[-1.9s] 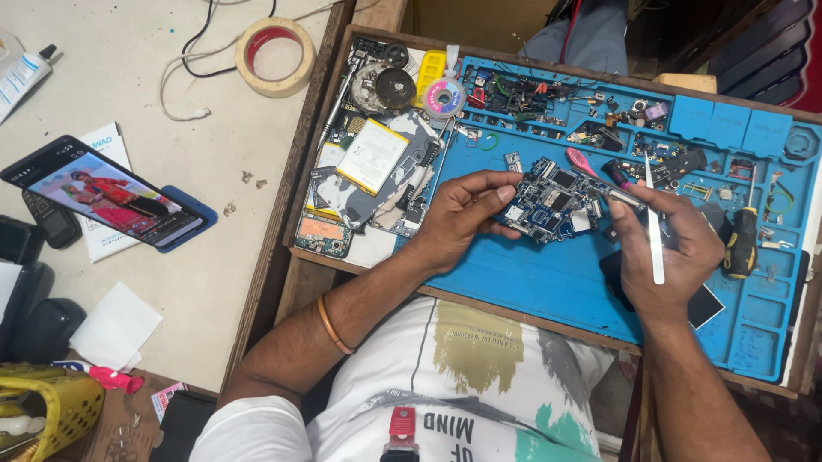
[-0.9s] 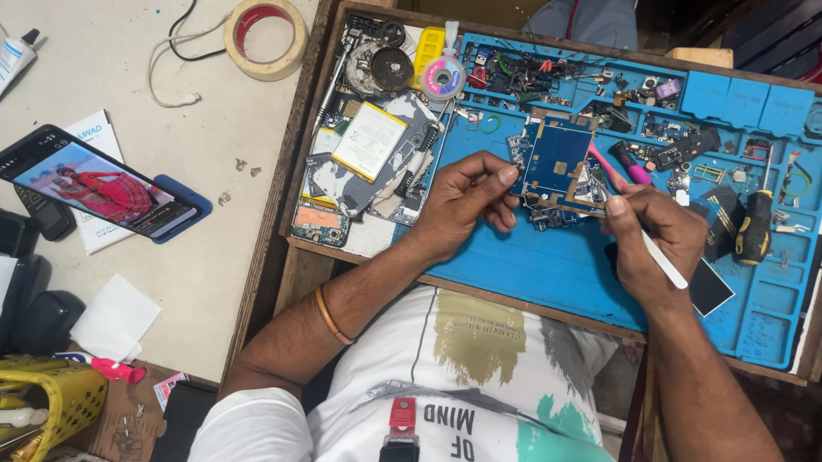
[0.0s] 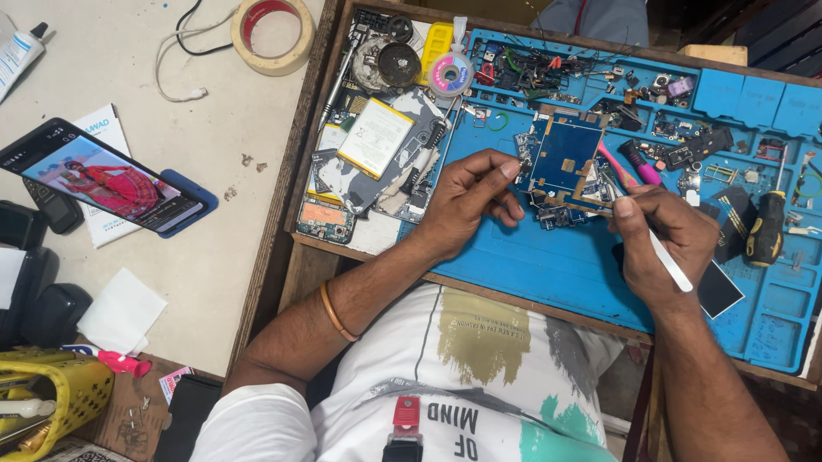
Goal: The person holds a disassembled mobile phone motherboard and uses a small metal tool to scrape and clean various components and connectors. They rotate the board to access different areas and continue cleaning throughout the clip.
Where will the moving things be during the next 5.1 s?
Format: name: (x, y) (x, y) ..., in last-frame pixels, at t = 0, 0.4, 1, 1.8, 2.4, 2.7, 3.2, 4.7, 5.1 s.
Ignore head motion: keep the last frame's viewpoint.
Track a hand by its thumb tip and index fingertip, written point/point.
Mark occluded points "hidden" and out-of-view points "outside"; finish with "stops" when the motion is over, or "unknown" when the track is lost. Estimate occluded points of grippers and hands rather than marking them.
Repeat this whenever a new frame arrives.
blue phone motherboard with black chips: (565, 159) (566, 159) (566, 160) (548, 178) (565, 169) (571, 169) (575, 157) (541, 189) (536, 189)
metal tweezers: (652, 240) (651, 241) (655, 238) (652, 239) (669, 227) (669, 224) (659, 227) (643, 216) (636, 218)
left hand: (507, 169)/(524, 172) (505, 168)/(523, 164) (509, 170)/(523, 168) (501, 161)/(509, 165) (514, 185)/(529, 152) (522, 205)/(534, 161) (517, 184)/(527, 171) (530, 202)/(530, 156) (537, 227)/(530, 155)
right hand: (622, 199)/(619, 220) (621, 200)/(618, 219) (627, 197)/(619, 218) (618, 202)/(612, 219) (648, 191)/(625, 212) (649, 189)/(624, 209) (635, 199)/(624, 209) (606, 206)/(610, 194) (599, 211)/(603, 199)

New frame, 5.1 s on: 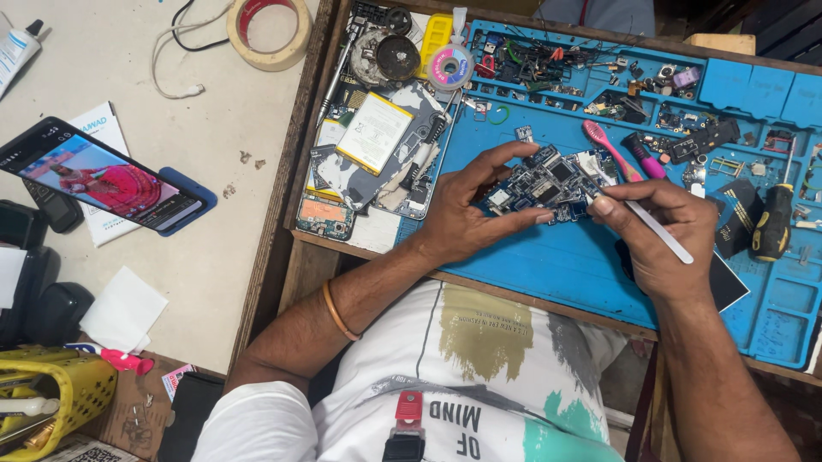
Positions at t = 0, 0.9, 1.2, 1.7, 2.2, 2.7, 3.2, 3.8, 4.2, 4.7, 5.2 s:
blue phone motherboard with black chips: (537, 184) (543, 192) (542, 192) (561, 181) (561, 181) (564, 188) (565, 192) (565, 193) (563, 184) (561, 182) (555, 178)
metal tweezers: (640, 212) (606, 230) (608, 233) (655, 220) (645, 224) stops
left hand: (538, 222)/(530, 148) (534, 210)/(511, 168) (532, 210)/(509, 168) (540, 230)/(519, 156) (529, 217)/(518, 154) (529, 216)/(514, 177) (528, 218)/(514, 182) (530, 218)/(515, 180) (533, 214)/(512, 166) (535, 213)/(514, 163) (534, 211)/(519, 150)
right hand: (601, 205)/(606, 193) (570, 223)/(582, 210) (570, 227)/(581, 214) (619, 207)/(615, 211) (608, 212)/(608, 209) (606, 210)/(612, 203) stops

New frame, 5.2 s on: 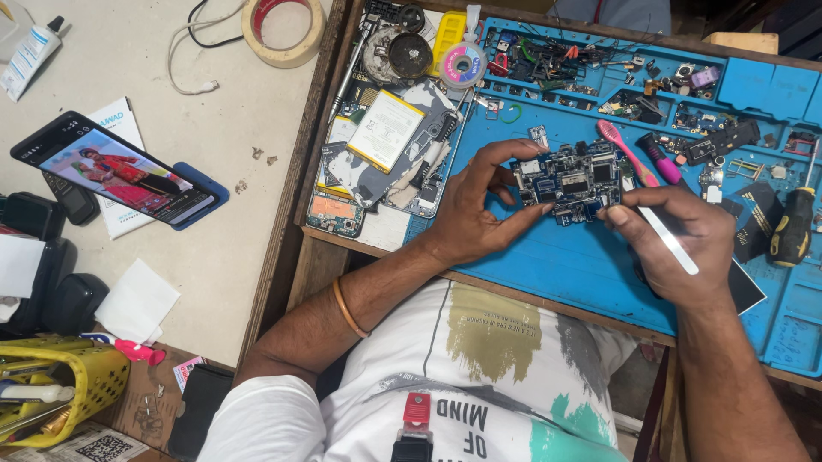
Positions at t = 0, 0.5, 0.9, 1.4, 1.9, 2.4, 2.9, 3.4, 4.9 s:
blue phone motherboard with black chips: (568, 177) (575, 192) (585, 208) (586, 210) (588, 218) (587, 216) (586, 218) (573, 181) (562, 159)
metal tweezers: (655, 223) (659, 224) (674, 216) (672, 216) (669, 214) (672, 211) (672, 217) (655, 220) (645, 214)
left hand: (545, 211)/(531, 148) (547, 230)/(543, 166) (550, 230)/(569, 183) (551, 232)/(568, 170) (556, 247)/(567, 177) (557, 249)/(566, 180) (557, 245)/(568, 185) (547, 215)/(542, 145) (549, 204)/(523, 131)
right hand: (617, 212)/(621, 200) (618, 213)/(626, 197) (627, 212)/(645, 190) (629, 212)/(644, 189) (631, 213)/(644, 187) (627, 211)/(639, 183) (626, 215)/(637, 192) (620, 214)/(619, 191) (611, 202)/(624, 186)

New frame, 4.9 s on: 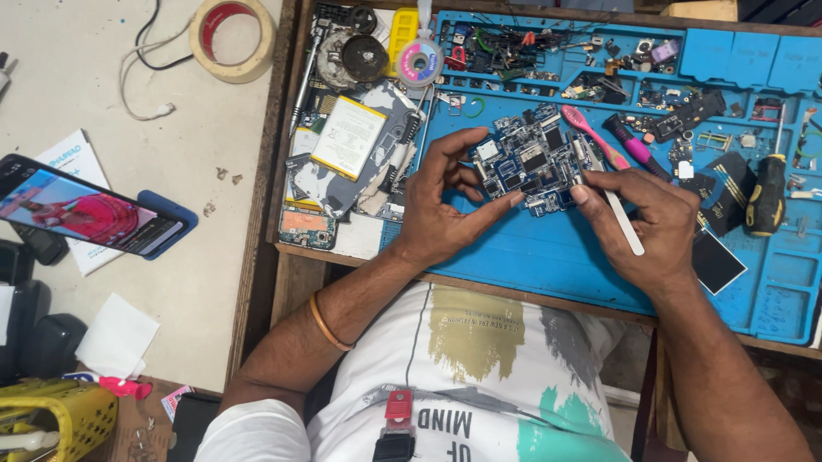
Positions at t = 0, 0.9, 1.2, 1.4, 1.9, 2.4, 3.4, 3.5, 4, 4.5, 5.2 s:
blue phone motherboard with black chips: (524, 153) (483, 113) (474, 117) (481, 120) (498, 143) (506, 153) (490, 163) (491, 178) (493, 180) (519, 148) (549, 197)
metal tweezers: (613, 200) (580, 209) (579, 181) (592, 176) (600, 185) (589, 220) (582, 218) (579, 223) (578, 235) (617, 214) (615, 210)
blue phone motherboard with silver slot: (556, 181) (539, 176) (545, 174) (560, 166) (566, 164) (573, 162) stops
left hand: (515, 200)/(479, 129) (470, 156)/(434, 93) (458, 145)/(432, 90) (461, 149)/(438, 92) (478, 161)/(465, 109) (484, 169)/(474, 117) (484, 172)/(474, 119) (484, 176)/(482, 116) (487, 197)/(492, 114) (489, 172)/(484, 132) (517, 214)/(520, 148)
right hand: (578, 191)/(589, 174) (542, 214)/(560, 184) (535, 217)/(565, 159) (549, 210)/(576, 153) (556, 205)/(574, 160) (554, 213)/(559, 197) (556, 240)/(548, 219) (550, 249)/(545, 224) (544, 260)/(542, 235) (586, 211)/(579, 200) (584, 203)/(580, 203)

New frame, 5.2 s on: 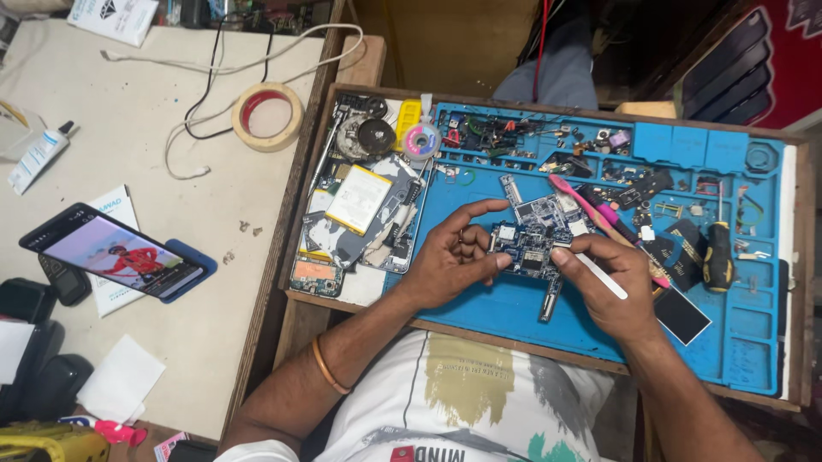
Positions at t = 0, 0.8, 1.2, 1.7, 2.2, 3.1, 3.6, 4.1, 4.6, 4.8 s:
blue phone motherboard with black chips: (530, 250) (530, 262) (525, 266) (526, 263) (523, 258) (516, 265) (524, 260) stops
left hand: (502, 264)/(503, 208) (521, 300)/(514, 225) (517, 305)/(507, 236) (514, 302)/(514, 228) (512, 296)/(513, 220) (512, 280)/(499, 244) (513, 282)/(500, 240) (504, 271)/(499, 241) (502, 268)/(498, 237) (502, 268)/(501, 233)
right hand: (561, 256)/(558, 257) (565, 257)/(559, 270) (559, 257)/(550, 236) (567, 257)/(551, 237) (564, 258)/(549, 236) (550, 275)/(562, 257) (556, 267)/(573, 251) (551, 265)/(568, 249) (553, 264)/(565, 248) (557, 261)/(571, 244)

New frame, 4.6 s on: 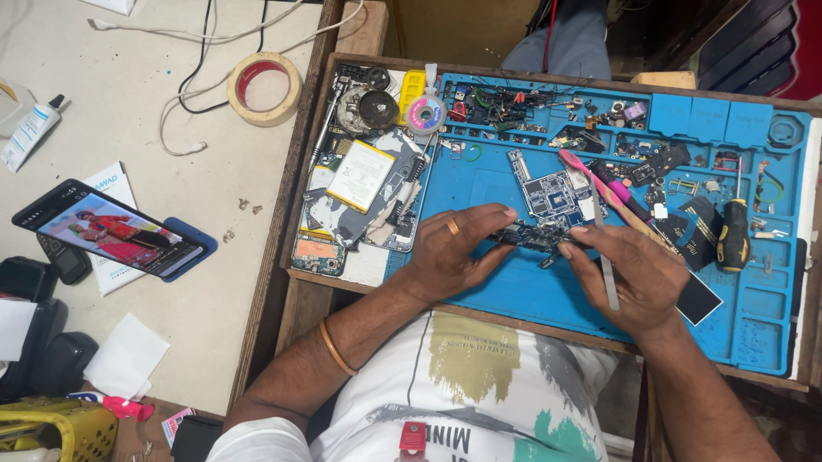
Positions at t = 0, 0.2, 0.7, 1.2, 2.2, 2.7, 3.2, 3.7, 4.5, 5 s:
blue phone motherboard with black chips: (533, 237) (535, 237) (540, 241) (525, 215) (507, 193) (506, 196) (517, 199) (520, 209) stops
metal tweezers: (604, 248) (608, 246) (615, 239) (602, 238) (598, 232) (595, 233) (597, 240) (602, 244) stops
left hand: (512, 250)/(511, 216) (513, 249)/(514, 211) (525, 265)/(516, 222) (515, 249)/(491, 189) (506, 232)/(467, 177) (509, 237)/(468, 183) (511, 238)/(481, 171) (573, 380)/(581, 356) (541, 369)/(529, 354) (556, 394)/(535, 393)
right hand: (566, 246)/(581, 228) (570, 243)/(586, 224) (580, 239)/(593, 218) (577, 237)/(572, 216) (564, 231)/(577, 209) (569, 224)/(575, 210) (570, 234)/(560, 230) (575, 233)/(566, 235) stops

